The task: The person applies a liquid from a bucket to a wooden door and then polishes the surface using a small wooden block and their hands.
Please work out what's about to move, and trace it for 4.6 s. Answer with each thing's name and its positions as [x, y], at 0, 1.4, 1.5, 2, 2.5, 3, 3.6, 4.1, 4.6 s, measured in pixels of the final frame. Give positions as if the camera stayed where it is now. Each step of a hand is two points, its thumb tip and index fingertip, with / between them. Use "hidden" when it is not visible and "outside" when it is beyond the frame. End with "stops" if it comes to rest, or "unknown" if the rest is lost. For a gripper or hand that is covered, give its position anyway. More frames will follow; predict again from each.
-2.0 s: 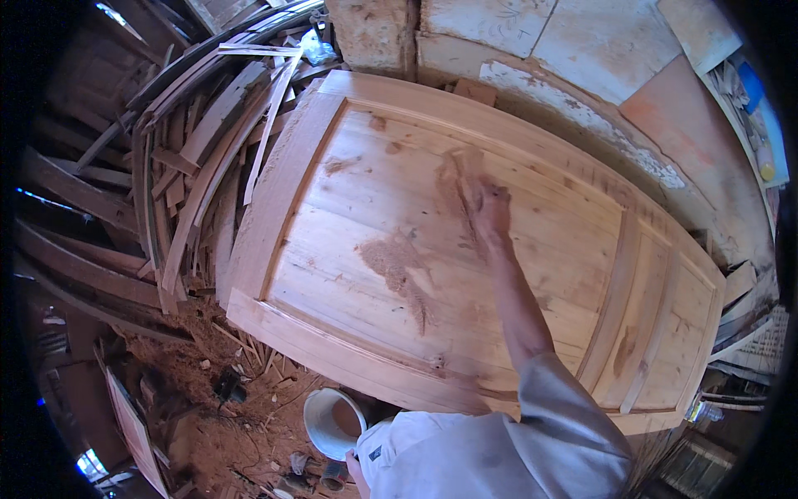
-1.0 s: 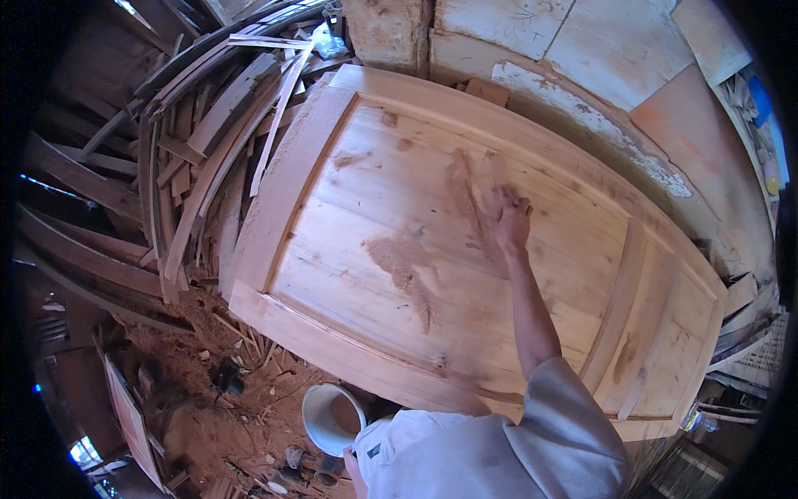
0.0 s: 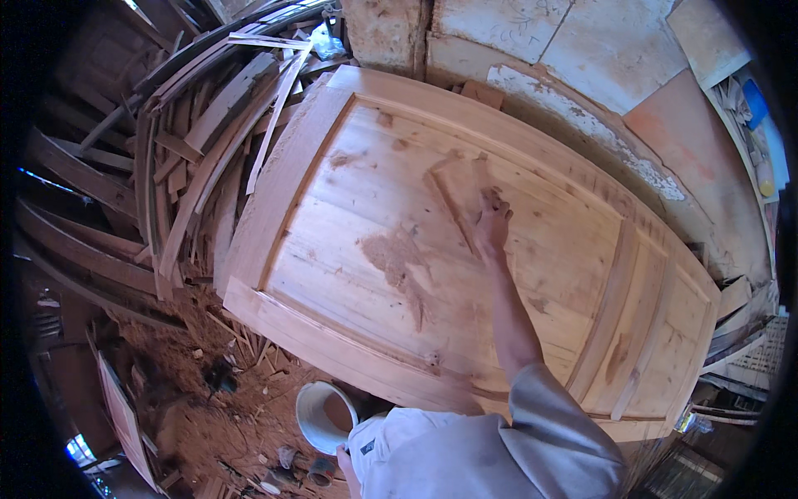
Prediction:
small flat wooden block: [484, 182] [506, 176] [505, 174] [475, 167] [494, 169] [494, 189] [517, 230] [463, 273] [427, 285]
left hand: [345, 446]/[349, 444] [339, 442]/[348, 441] [339, 442]/[348, 441] [339, 441]/[347, 439] [340, 442]/[347, 441] [342, 440]/[351, 441] [342, 439]/[351, 440] [337, 432]/[347, 433] [336, 430]/[345, 430]
right hand: [484, 213]/[484, 189] [497, 199]/[503, 180] [495, 198]/[502, 179] [476, 192]/[477, 171] [489, 192]/[489, 171] [493, 215]/[487, 192] [516, 249]/[516, 229] [474, 291]/[472, 268] [455, 300]/[447, 280]

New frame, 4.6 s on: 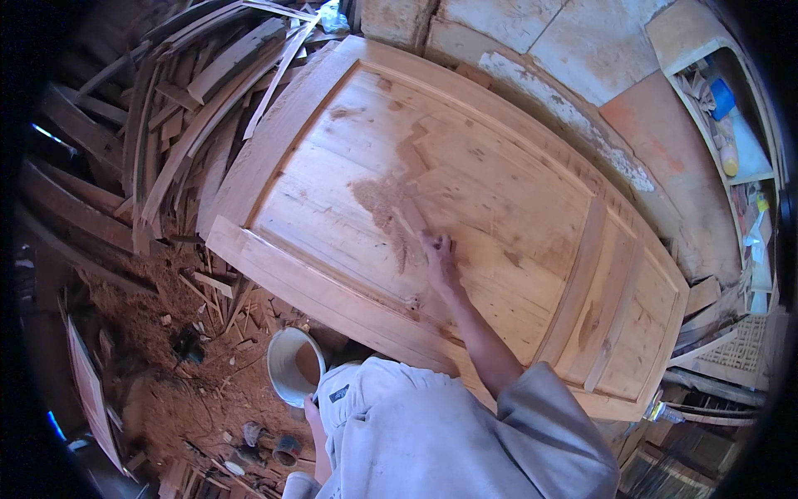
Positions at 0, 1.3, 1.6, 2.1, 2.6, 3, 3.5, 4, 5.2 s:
white plastic bucket: [297, 367] [306, 389] [305, 379] [304, 379] [310, 384] stops
small flat wooden block: [415, 222] [428, 147] [407, 167] [414, 178] [412, 210] [412, 210] [412, 210] [413, 201] [466, 187]
left hand: [307, 391]/[316, 393] [321, 416]/[329, 416] [318, 410]/[326, 411] [318, 409]/[325, 410] [324, 412]/[330, 413] stops
right hand: [436, 252]/[430, 231] [445, 172]/[444, 157] [427, 196]/[422, 175] [434, 206]/[431, 186] [404, 182]/[426, 159] [404, 172]/[427, 147] [402, 187]/[421, 159] [439, 232]/[442, 212] [475, 219]/[472, 197]

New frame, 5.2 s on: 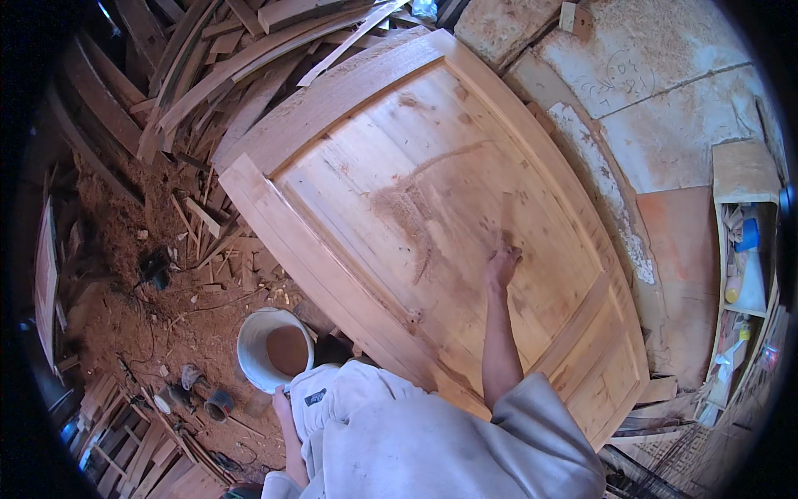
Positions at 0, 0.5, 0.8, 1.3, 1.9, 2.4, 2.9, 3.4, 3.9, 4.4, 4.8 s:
white plastic bucket: [276, 351] [275, 350] [274, 355] [275, 352] [274, 353] [273, 350] [272, 347] [272, 342] [271, 339] [285, 381] [305, 418]
small flat wooden block: [507, 225] [488, 210] [491, 171] [467, 190] [457, 216] [434, 258] [411, 239] [479, 308] stops
left hand: [280, 386]/[284, 386] [279, 385]/[284, 387] [281, 389]/[284, 390] [279, 387]/[284, 392] [278, 388]/[281, 390] [278, 384]/[283, 387] [277, 380]/[283, 382] [276, 374]/[282, 376] [275, 370]/[281, 372] [299, 411]/[301, 408] [322, 440]/[329, 439]
right hand: [494, 252]/[499, 231] [483, 240]/[488, 216] [487, 199]/[492, 178] [468, 218]/[465, 191] [453, 254]/[456, 227] [433, 291]/[437, 266] [421, 268]/[422, 243] [466, 336]/[479, 315] [468, 334]/[477, 314] [406, 341]/[412, 312] [410, 340]/[422, 309]

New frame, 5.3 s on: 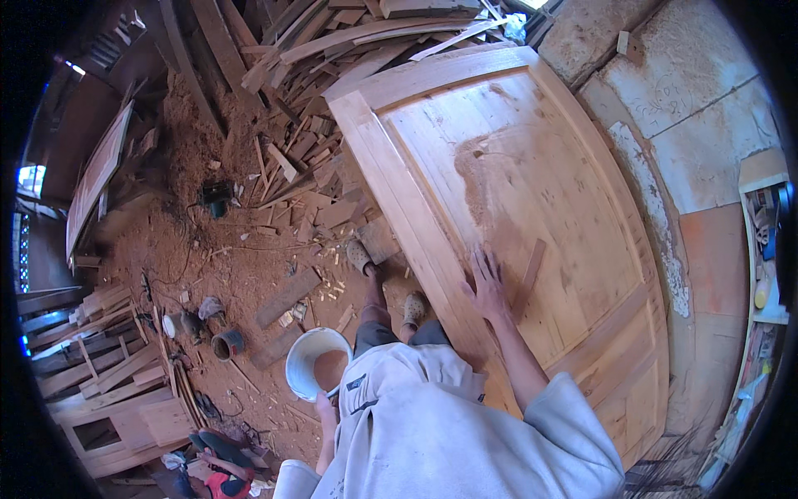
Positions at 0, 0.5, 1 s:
white plastic bucket: [319, 364] [312, 330] [314, 344]
left hand: [321, 390]/[327, 389] [310, 362]/[311, 361] [331, 383]/[327, 379]

